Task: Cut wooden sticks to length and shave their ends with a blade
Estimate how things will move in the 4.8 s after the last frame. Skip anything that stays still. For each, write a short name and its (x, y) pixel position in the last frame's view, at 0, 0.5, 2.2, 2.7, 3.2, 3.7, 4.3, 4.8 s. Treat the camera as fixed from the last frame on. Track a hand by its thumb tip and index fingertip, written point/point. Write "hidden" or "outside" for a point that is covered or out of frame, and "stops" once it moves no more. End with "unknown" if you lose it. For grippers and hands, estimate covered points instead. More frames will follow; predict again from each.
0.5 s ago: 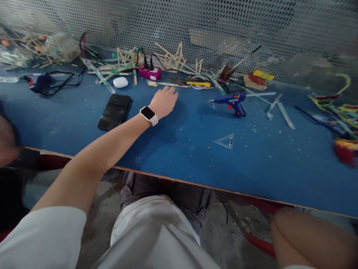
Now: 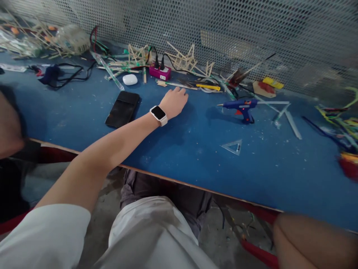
yellow and black utility knife: hidden (236, 65) hidden (219, 117) (227, 123) (240, 106) (238, 106) (213, 110)
long wooden stick: hidden hidden (201, 95) (202, 96) (204, 107) (209, 96) (200, 97) (188, 111)
long wooden stick: hidden hidden (201, 93) (203, 95) (203, 105) hidden hidden (183, 105)
clear and green chopstick wrapper: (182, 86) (180, 86) (200, 90) (202, 93) (203, 105) (188, 93) (134, 53) hidden
left hand: (180, 101)/(183, 101) (186, 106)/(186, 102) (207, 78)/(204, 95) (214, 86)/(210, 106) (202, 114)/(200, 106) (184, 103)/(182, 93) (155, 74)/(148, 65) (185, 112)/(186, 102)

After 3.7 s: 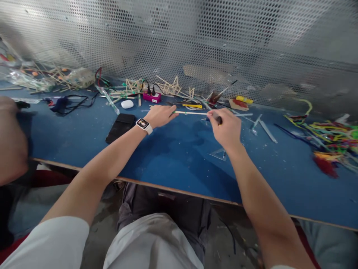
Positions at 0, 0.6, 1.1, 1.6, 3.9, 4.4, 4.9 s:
yellow and black utility knife: (218, 120) (218, 120) (200, 124) (196, 131) (225, 101) (222, 101) (195, 110)
long wooden stick: (193, 114) (187, 115) (179, 127) (181, 126) (177, 126) stops
clear and green chopstick wrapper: (177, 112) (132, 85) hidden hidden hidden hidden hidden
left hand: (175, 120)/(173, 112) (149, 99)/(143, 93) (177, 128)/(177, 120) unknown
right hand: (207, 115)/(207, 114) (202, 117)/(206, 117) (190, 127)/(194, 120) (184, 133)/(186, 127) (216, 107)/(224, 107) (213, 105)/(219, 104) (188, 115)/(191, 112)

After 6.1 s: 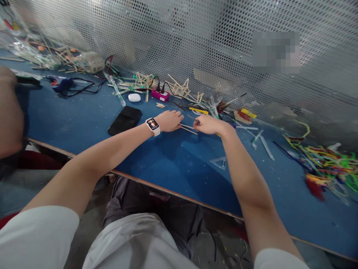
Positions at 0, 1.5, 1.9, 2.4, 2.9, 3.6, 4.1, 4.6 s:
yellow and black utility knife: (197, 123) (220, 153) (226, 152) (222, 153) (210, 158) (212, 157) (205, 155) (203, 158)
long wooden stick: (182, 127) (183, 141) (184, 143) (186, 143) (191, 144) stops
long wooden stick: (181, 124) (171, 116) stops
clear triangle ruler: (220, 163) (220, 163) (219, 166) (215, 165) (206, 163) (201, 159) (194, 155) (189, 156)
left hand: (179, 129)/(180, 121) (175, 136)/(174, 139) (177, 139)/(177, 142) (176, 139)/(177, 144) (177, 140)/(180, 144) stops
right hand: (190, 131)/(192, 128) (207, 162)/(210, 160) (213, 160)/(216, 160) (209, 162)/(213, 162) (197, 158)/(199, 162) (202, 157)/(204, 160) (199, 151)/(193, 152) (195, 153)/(189, 151)

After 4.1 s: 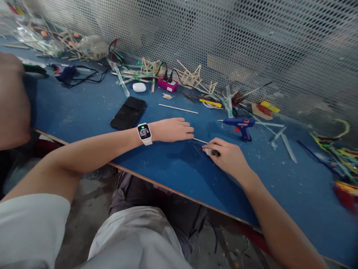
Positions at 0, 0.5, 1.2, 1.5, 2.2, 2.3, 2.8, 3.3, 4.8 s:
yellow and black utility knife: (214, 152) (212, 156) (214, 152) (214, 152) (215, 152) (215, 152) (216, 152) (215, 152) (228, 155)
left hand: (184, 135)/(186, 139) (185, 135)/(187, 139) (187, 135)/(204, 129) (187, 135)/(198, 130) (183, 135)/(185, 139) (183, 134)/(185, 140) (183, 135)/(185, 139) (183, 135)/(186, 139) (181, 146)/(184, 151)
right hand: (208, 149)/(200, 149) (202, 151)/(197, 148) (204, 149)/(199, 142) (204, 150)/(199, 142) (204, 151)/(199, 142) (204, 150)/(199, 142) (204, 151)/(199, 144) (206, 150)/(200, 147) (211, 157)/(209, 158)

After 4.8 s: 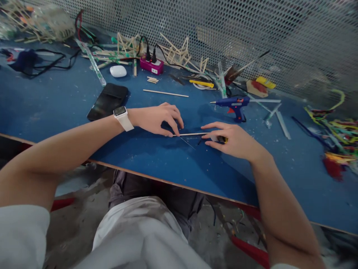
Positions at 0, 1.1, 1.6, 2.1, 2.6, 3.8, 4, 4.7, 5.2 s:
yellow and black utility knife: (222, 139) (210, 144) (208, 156) (211, 155) (211, 154) (213, 154) (212, 155) (211, 155) (221, 133)
long wooden stick: (197, 134) (194, 135) (190, 148) (191, 147) (191, 147) (191, 147) (191, 147) (190, 147) (195, 147)
left hand: (173, 135)/(176, 139) (176, 137)/(180, 143) (175, 140)/(177, 145) (178, 143)/(175, 148) (175, 146)/(175, 149) (175, 144)/(173, 148) (176, 145)/(171, 148) (177, 145)/(176, 151) (177, 145)/(174, 151)
right hand: (205, 142)/(203, 144) (199, 144)/(190, 141) (196, 151)/(191, 154) (204, 148)/(188, 148) (197, 147)/(190, 150) (203, 147)/(190, 152) (203, 148)/(190, 151) (203, 148)/(190, 152) (210, 131)/(209, 132)

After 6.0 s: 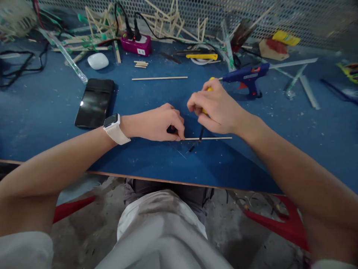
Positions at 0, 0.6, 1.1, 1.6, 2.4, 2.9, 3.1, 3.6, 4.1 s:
yellow and black utility knife: (206, 111) (190, 109) (190, 109) (189, 108) stops
left hand: (180, 138)/(180, 145) (180, 138)/(181, 147) (180, 138)/(181, 146) (182, 136)/(182, 147) (185, 138)/(186, 149) (185, 138)/(187, 149) (184, 138)/(188, 149) (184, 138)/(184, 149) (185, 139)/(183, 150)
right hand: (196, 112)/(184, 112) (185, 109)/(173, 112) (184, 110)/(173, 111) (181, 109)/(172, 110) stops

